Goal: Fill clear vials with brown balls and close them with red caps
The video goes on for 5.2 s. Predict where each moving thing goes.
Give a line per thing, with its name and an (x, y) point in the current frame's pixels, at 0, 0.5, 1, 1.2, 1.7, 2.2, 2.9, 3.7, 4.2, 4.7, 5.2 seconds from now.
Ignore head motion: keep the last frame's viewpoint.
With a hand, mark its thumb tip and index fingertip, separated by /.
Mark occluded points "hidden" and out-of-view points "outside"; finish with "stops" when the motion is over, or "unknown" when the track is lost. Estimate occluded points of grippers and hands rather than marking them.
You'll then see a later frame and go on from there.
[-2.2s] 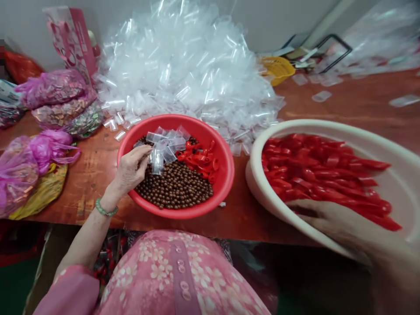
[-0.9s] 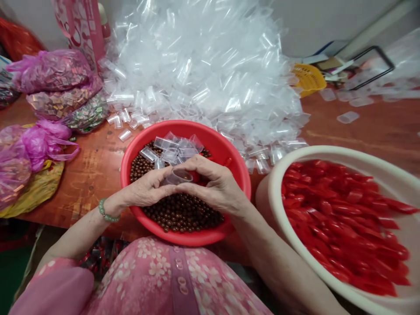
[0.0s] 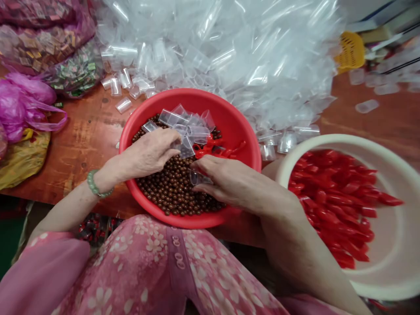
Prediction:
clear plastic vial: (199, 178) (193, 178) (185, 178) (183, 178) (175, 164) (166, 164) (163, 168) (161, 172) (161, 175) (163, 163) (168, 164)
red cap: hidden hidden (199, 174) (198, 172) (207, 162) hidden hidden (210, 192) (204, 184) (197, 176) (189, 167)
left hand: (177, 150)/(181, 146) (190, 231)/(180, 168) (182, 200)/(174, 149) (185, 193)/(188, 157) (181, 176)/(182, 149) (178, 177)/(178, 166) (177, 178)/(178, 172) (174, 180)/(172, 169) (178, 187)/(174, 175) (166, 177)/(177, 155) (192, 183)/(181, 157)
right hand: (195, 184)/(194, 176) (190, 182)/(178, 182) (186, 195)/(175, 174) (187, 196)/(173, 175) (187, 172)/(180, 142) (190, 160)/(179, 152) (168, 180)/(181, 172) (192, 164)/(182, 153) (168, 183)/(172, 177) (190, 161)/(186, 156) (231, 121)/(220, 141)

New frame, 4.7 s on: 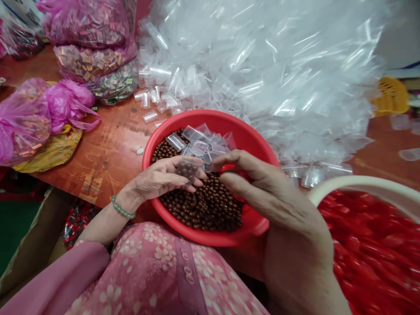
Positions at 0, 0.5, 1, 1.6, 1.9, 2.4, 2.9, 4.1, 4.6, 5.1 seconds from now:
clear plastic vial: (188, 170) (189, 172) (187, 177) (193, 183) (193, 185) (193, 184) (196, 188) (190, 186) (197, 195) (186, 190)
red cap: (217, 186) (211, 176) (205, 180) (221, 172) (199, 172) (201, 172) (202, 176) (194, 173) (201, 182) (191, 176)
left hand: (191, 183)/(202, 166) (215, 193)/(205, 169) (210, 189)/(203, 177) (213, 196)/(206, 188) (221, 206)/(202, 200) (212, 198)/(202, 194) (213, 197)/(203, 195) (201, 177)/(199, 196) (200, 163)/(202, 191) (186, 157)/(209, 190)
right hand: (217, 172)/(212, 167) (265, 142)/(252, 159) (216, 171)/(206, 157) (217, 171)/(225, 165) (194, 173)/(206, 174) (201, 177)/(204, 176) (199, 184)/(202, 176) (176, 195)/(188, 161) (182, 196)/(194, 166) (177, 198)/(191, 160)

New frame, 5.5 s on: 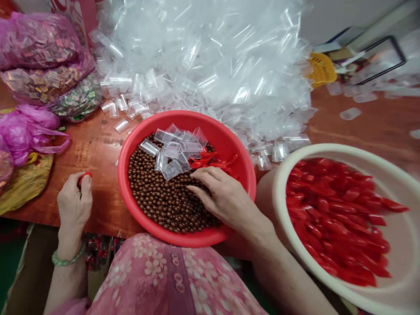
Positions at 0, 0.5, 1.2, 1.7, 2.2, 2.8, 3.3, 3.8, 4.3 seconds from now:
clear plastic vial: (172, 170) (170, 170) (174, 185) (177, 198) (168, 195) (169, 200) (170, 194) (171, 196) (167, 195)
left hand: (89, 178)/(89, 176) (147, 188)/(150, 179) (155, 196)/(164, 185) (172, 200)/(182, 187) (179, 201)/(183, 192) (179, 205)/(177, 188) (183, 207)/(179, 183) (183, 206)/(182, 189) (183, 203)/(181, 196)
right hand: (186, 187)/(185, 179) (172, 178)/(165, 168) (169, 194)/(179, 198) (168, 187)/(175, 192) (174, 193)/(172, 193) (178, 197)/(169, 198) (181, 193)/(172, 192) (182, 197)/(179, 186) (176, 197)/(184, 195)

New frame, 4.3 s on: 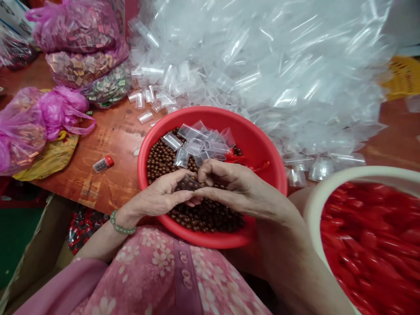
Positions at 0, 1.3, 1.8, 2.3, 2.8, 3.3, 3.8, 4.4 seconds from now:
clear plastic vial: (188, 185) (193, 182) (192, 190) (188, 183) (181, 174) (182, 180) (190, 186) (188, 183)
red cap: hidden hidden (250, 163) (209, 187) (202, 180) (200, 192) (219, 180) (206, 174)
left hand: (204, 196)/(202, 189) (200, 191)/(201, 184) (202, 199)/(204, 185) (207, 196)/(203, 184) (204, 189)/(195, 176) (205, 196)/(197, 182) (205, 200)/(206, 194) (202, 196)/(205, 192)
right hand: (197, 189)/(205, 189) (213, 187)/(215, 186) (236, 164)/(236, 161) (225, 177)/(228, 165) (215, 176)/(209, 155) (203, 200)/(189, 180) (223, 187)/(221, 168) (212, 181)/(207, 171)

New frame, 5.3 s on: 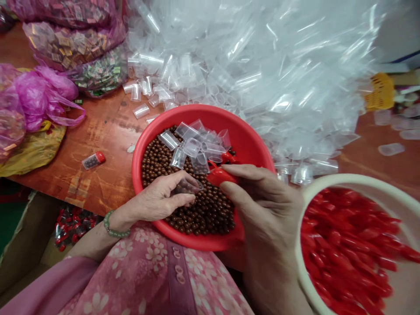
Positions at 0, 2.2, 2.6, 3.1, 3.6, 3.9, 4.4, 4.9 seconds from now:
clear plastic vial: (188, 186) hidden (91, 144) stops
red cap: (220, 178) hidden (82, 146) stops
clear plastic vial: (178, 157) (177, 154) (176, 169) (177, 175) (178, 184) (183, 179) (183, 181) (179, 184)
left hand: (197, 198)/(200, 192) (92, 150)/(100, 152) (126, 174)/(131, 154) (158, 184)/(167, 164) (181, 198)/(181, 158) (187, 188)/(192, 168) (185, 188)/(190, 184) (182, 191)/(185, 192)
right hand: (219, 184)/(221, 171) (186, 162)/(171, 160) (181, 170)/(178, 169) (177, 190)/(169, 184) (183, 197)/(168, 179) (190, 190)/(180, 183) (190, 195)/(187, 177) (183, 192)/(188, 191)

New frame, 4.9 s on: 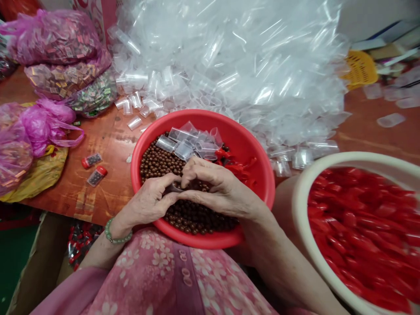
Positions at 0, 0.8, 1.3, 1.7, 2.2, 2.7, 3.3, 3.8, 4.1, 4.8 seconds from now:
clear plastic vial: (175, 187) (178, 179) (180, 179) (176, 181) (178, 185) (181, 179) (176, 178) (178, 173) (175, 173) (168, 178)
red cap: hidden (220, 168) (216, 167) (191, 177) (189, 176) (202, 182) (179, 166) (182, 164) (178, 165) (174, 175)
left hand: (181, 194)/(185, 194) (189, 185)/(191, 179) (189, 186)/(191, 179) (188, 189)/(190, 182) (193, 190)/(190, 183) (191, 186)/(193, 180) (184, 181)/(190, 175) (184, 180)/(193, 170) (183, 180)/(193, 171) (180, 180)/(192, 174)
right hand: (180, 194)/(186, 193) (222, 176)/(220, 172) (216, 174)/(217, 163) (197, 183)/(187, 180) (196, 179)/(185, 175) (206, 185)/(198, 186) (184, 167)/(181, 167) (187, 164)/(185, 163) (181, 166)/(180, 167) (174, 190)/(169, 176)

